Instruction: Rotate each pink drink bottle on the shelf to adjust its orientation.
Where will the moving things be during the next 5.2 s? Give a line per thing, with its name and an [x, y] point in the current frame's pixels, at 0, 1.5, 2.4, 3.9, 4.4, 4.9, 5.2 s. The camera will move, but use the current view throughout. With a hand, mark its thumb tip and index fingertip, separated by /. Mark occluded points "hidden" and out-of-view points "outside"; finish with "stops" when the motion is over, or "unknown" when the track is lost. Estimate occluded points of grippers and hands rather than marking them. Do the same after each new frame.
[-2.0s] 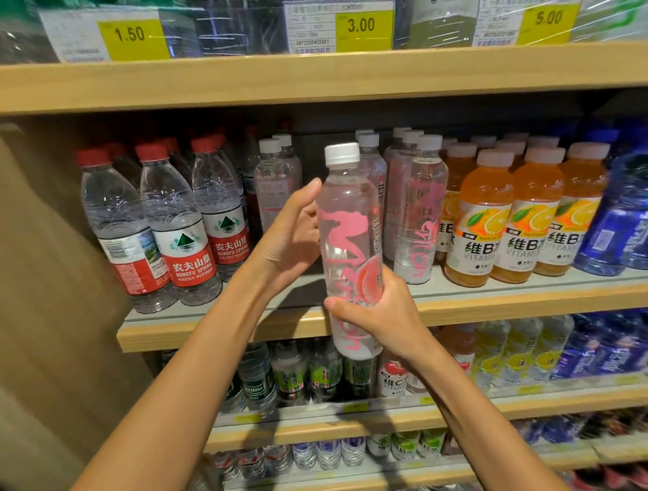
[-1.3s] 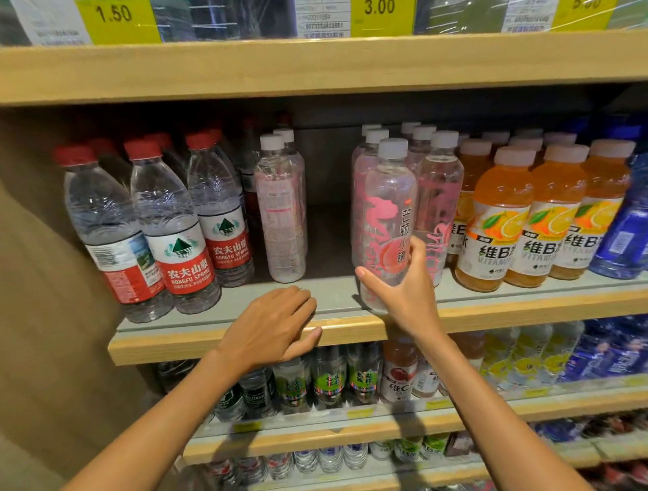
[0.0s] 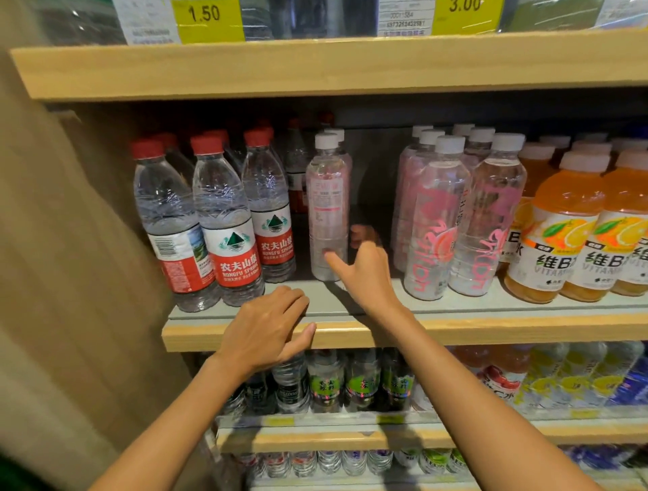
clear pink-label drink bottle with white cap: [328, 208] [347, 272] [375, 260] outside outside outside outside
left hand: [313, 320]/[301, 306] [357, 193]/[349, 204] [363, 187]/[373, 204] outside outside outside outside
right hand: [325, 251]/[345, 247] [327, 329]/[341, 284] [348, 321]/[371, 286] outside outside outside outside

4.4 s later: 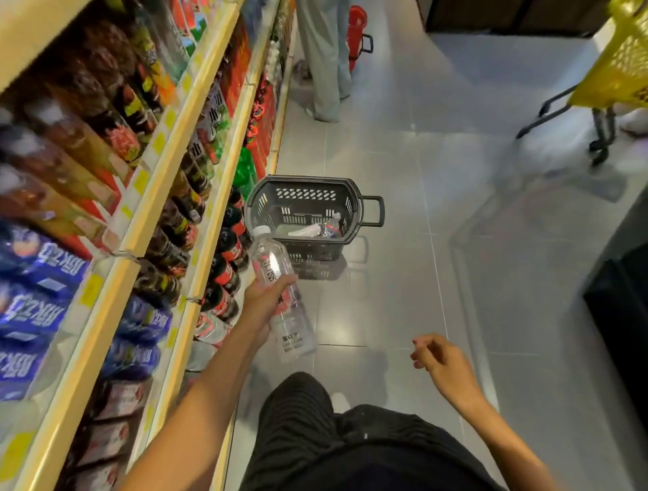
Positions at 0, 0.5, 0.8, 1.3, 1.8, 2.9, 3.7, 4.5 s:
clear pink-label drink bottle with white cap: [280, 295] [295, 176] [309, 178] [333, 223] [339, 223] [338, 223] [338, 223] hidden
left hand: [296, 279]/[274, 266] [308, 170]/[296, 171] [320, 179]/[310, 177] [340, 225]/[330, 220] [341, 223]/[340, 223] [268, 213]/[277, 210] outside/[322, 483] outside
right hand: [416, 345]/[410, 347] [377, 212]/[371, 210] [367, 192]/[364, 194] [356, 212]/[361, 212] [357, 212]/[363, 211] [332, 185]/[330, 189] [295, 355]/[297, 360] outside

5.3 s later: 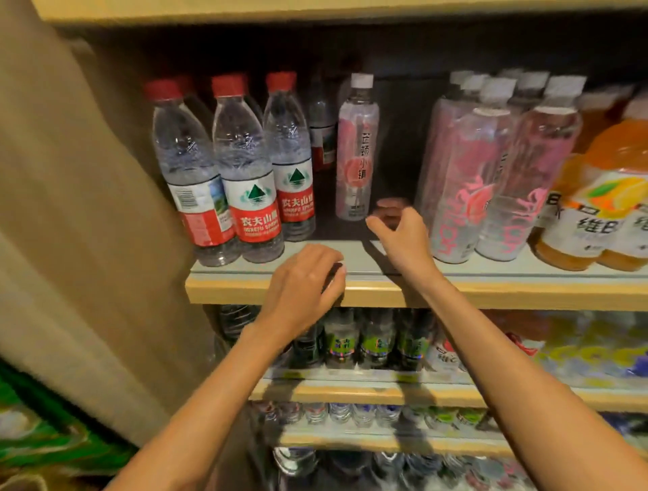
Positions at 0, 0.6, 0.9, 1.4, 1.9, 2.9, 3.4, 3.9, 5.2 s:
clear pink-label drink bottle with white cap: [356, 150] [358, 150] [367, 163] [379, 205] [398, 200] [386, 210] [394, 221] [413, 197] [406, 180]
left hand: [339, 267]/[336, 261] [348, 276]/[336, 266] [349, 270]/[337, 267] [405, 109]/[397, 138] [435, 86]/[453, 110] [402, 121]/[395, 123] [425, 111]/[441, 114] [432, 132]/[425, 148] [414, 244]/[390, 198]
right hand: [367, 217]/[373, 216] [330, 189]/[356, 171] [347, 211]/[364, 207] [350, 266]/[373, 231] [417, 264]/[342, 260] [357, 272]/[391, 230] [374, 312]/[354, 274] [371, 266]/[397, 231] [441, 226]/[486, 205]

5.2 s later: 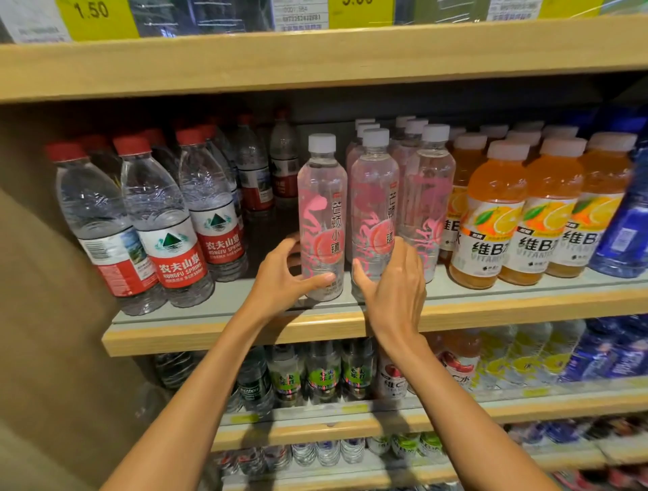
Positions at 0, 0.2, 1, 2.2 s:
left hand: [333, 277]/[312, 235] [341, 275]/[318, 235] [342, 273]/[323, 240] [347, 273]/[327, 241]
right hand: [357, 258]/[396, 236] [358, 261]/[397, 239] [403, 259]/[440, 240] [402, 263]/[443, 245]

